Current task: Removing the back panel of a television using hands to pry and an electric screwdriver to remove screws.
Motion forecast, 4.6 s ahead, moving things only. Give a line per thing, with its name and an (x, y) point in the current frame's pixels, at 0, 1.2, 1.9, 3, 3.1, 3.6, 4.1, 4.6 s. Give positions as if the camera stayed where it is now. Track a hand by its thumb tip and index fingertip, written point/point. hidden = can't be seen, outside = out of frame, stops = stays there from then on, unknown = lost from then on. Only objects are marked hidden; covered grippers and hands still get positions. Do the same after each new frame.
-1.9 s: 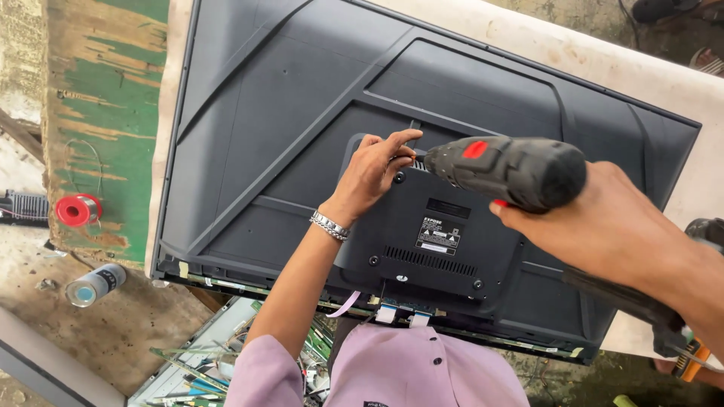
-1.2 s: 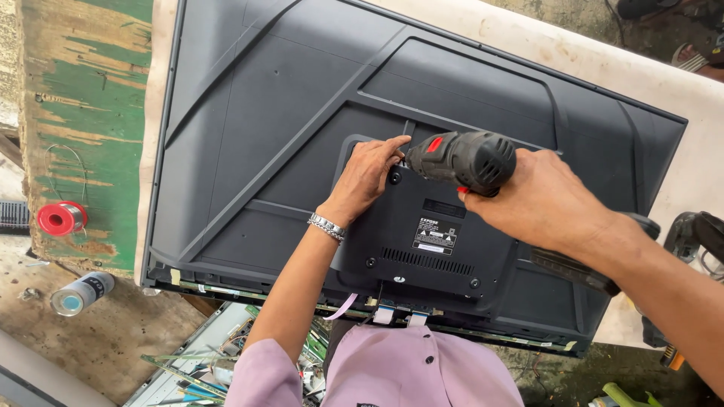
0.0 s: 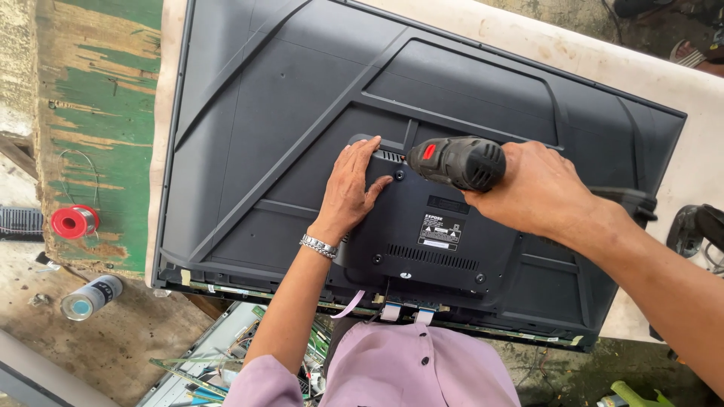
black and red cordless drill: (464, 164) outside outside (713, 341) (713, 342) (643, 327) (541, 311) (526, 287)
small black screw: hidden hidden hidden hidden hidden (499, 271) (370, 284) (304, 260)
left hand: (392, 179)/(379, 138) (546, 224)/(562, 218) (546, 221)/(558, 210) (526, 227)/(540, 236) (522, 230)/(539, 235) (496, 278)/(494, 271) (367, 286)/(366, 280) (304, 265)/(301, 259)
right hand: (466, 188)/(492, 202) outside (692, 339)/(676, 325) (683, 360)/(678, 340) (676, 352)/(663, 328) (615, 355)/(596, 339) (533, 379)/(505, 332) (540, 399)/(473, 324)

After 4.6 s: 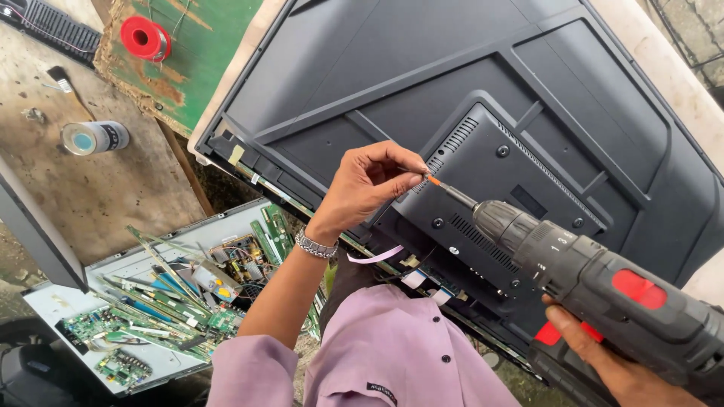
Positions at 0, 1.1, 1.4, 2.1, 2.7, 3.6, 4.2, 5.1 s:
black and red cordless drill: (622, 300) (604, 207) (558, 193) (530, 172) (527, 171) (516, 187) (644, 279) outside
small black screw: (425, 175) (438, 167) (442, 168) (445, 148) hidden hidden hidden hidden
left hand: (422, 180)/(422, 173) (440, 171)/(437, 165) (443, 173)/(447, 163) (421, 165)/(448, 141) (419, 172)/(431, 142) (422, 176)/(437, 150) (445, 201)/(434, 159) (456, 215)/(462, 181)
right hand: (575, 405)/(551, 313) (563, 257)/(559, 209) (532, 247)/(549, 209) (511, 212)/(548, 241) (506, 207)/(528, 220) (520, 221)/(536, 223) (594, 297)/(595, 272) outside

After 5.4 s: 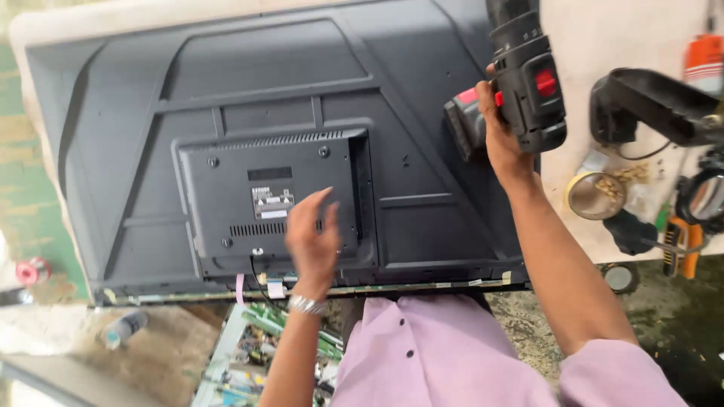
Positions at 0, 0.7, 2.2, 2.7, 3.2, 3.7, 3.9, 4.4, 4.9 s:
black and red cordless drill: (528, 90) (480, 122) (487, 199) (469, 226) (431, 268) (405, 275) (407, 274) (420, 269) (427, 264)
small black screw: hidden (408, 160) (342, 234) (350, 257) (372, 275) (377, 265) (378, 264) hidden hidden
left hand: (330, 207)/(326, 194) (400, 168)/(399, 173) (343, 243)/(339, 249) (345, 266)/(348, 272) (365, 284)/(368, 280) (372, 274)/(370, 269) (372, 275)/(371, 267) (364, 281)/(367, 278) (363, 280)/(367, 279)
right hand: (484, 88)/(492, 72) (488, 84)/(489, 113) (479, 240)/(477, 216) (473, 258)/(460, 221) (436, 304)/(428, 257) (412, 313)/(447, 288) (413, 314)/(422, 277) (423, 302)/(418, 265) (426, 294)/(413, 247)

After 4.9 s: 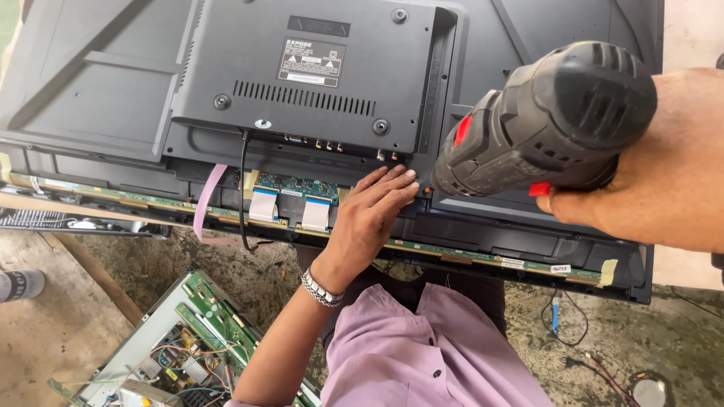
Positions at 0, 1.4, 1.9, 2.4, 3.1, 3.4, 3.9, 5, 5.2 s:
black and red cordless drill: (554, 130) outside (605, 33) (531, 41) outside (197, 10) (136, 18) outside outside
small black screw: hidden (516, 65) (444, 68) (348, 72) (35, 148) (33, 166) (64, 159) (126, 134) (135, 136)
left hand: (405, 198)/(417, 189) (484, 84)/(494, 74) (508, 60)/(513, 69) (353, 84)/(334, 47) (59, 152)/outside (49, 164)/outside (80, 157)/(9, 140) (128, 143)/(119, 126) (134, 146)/(128, 130)
right hand: (538, 190)/(525, 111) outside unknown

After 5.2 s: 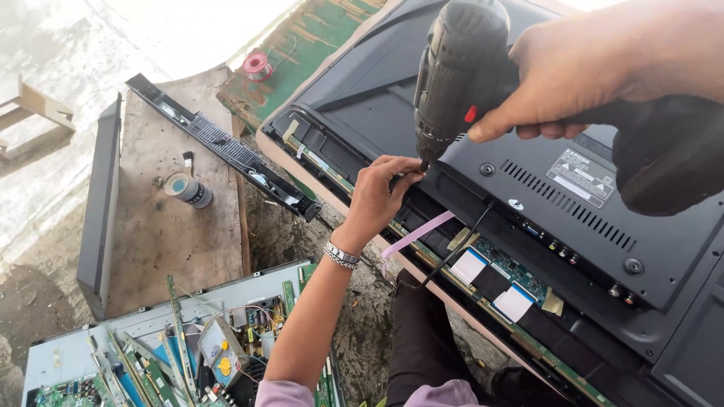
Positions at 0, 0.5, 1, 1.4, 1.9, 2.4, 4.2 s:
black and red cordless drill: (469, 74) (455, 88) (458, 101) (464, 98) (479, 84) outside outside
left hand: (416, 177)/(423, 164) (414, 178)/(418, 170) (410, 181)/(413, 159) (411, 183)/(415, 161) (411, 186)/(410, 156) (437, 197)/(441, 186) unknown
right hand: (466, 138)/(523, 133) (463, 152)/(499, 153) (488, 163)/(519, 169) (484, 164)/(518, 165) (489, 149)/(555, 158) outside outside

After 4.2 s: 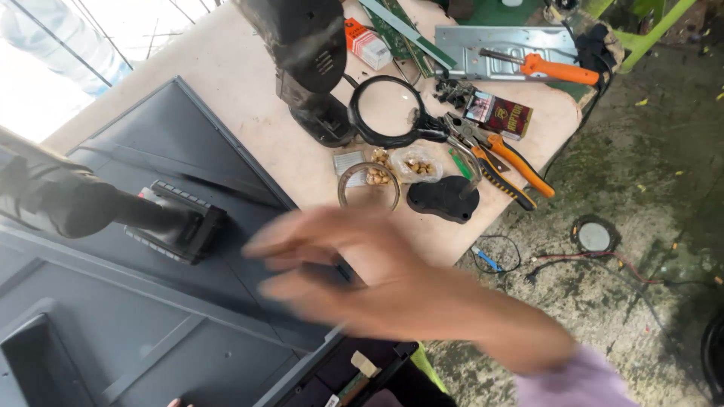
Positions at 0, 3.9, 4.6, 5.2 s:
right hand: (305, 261)/(288, 214) (299, 296)/(301, 281) outside outside

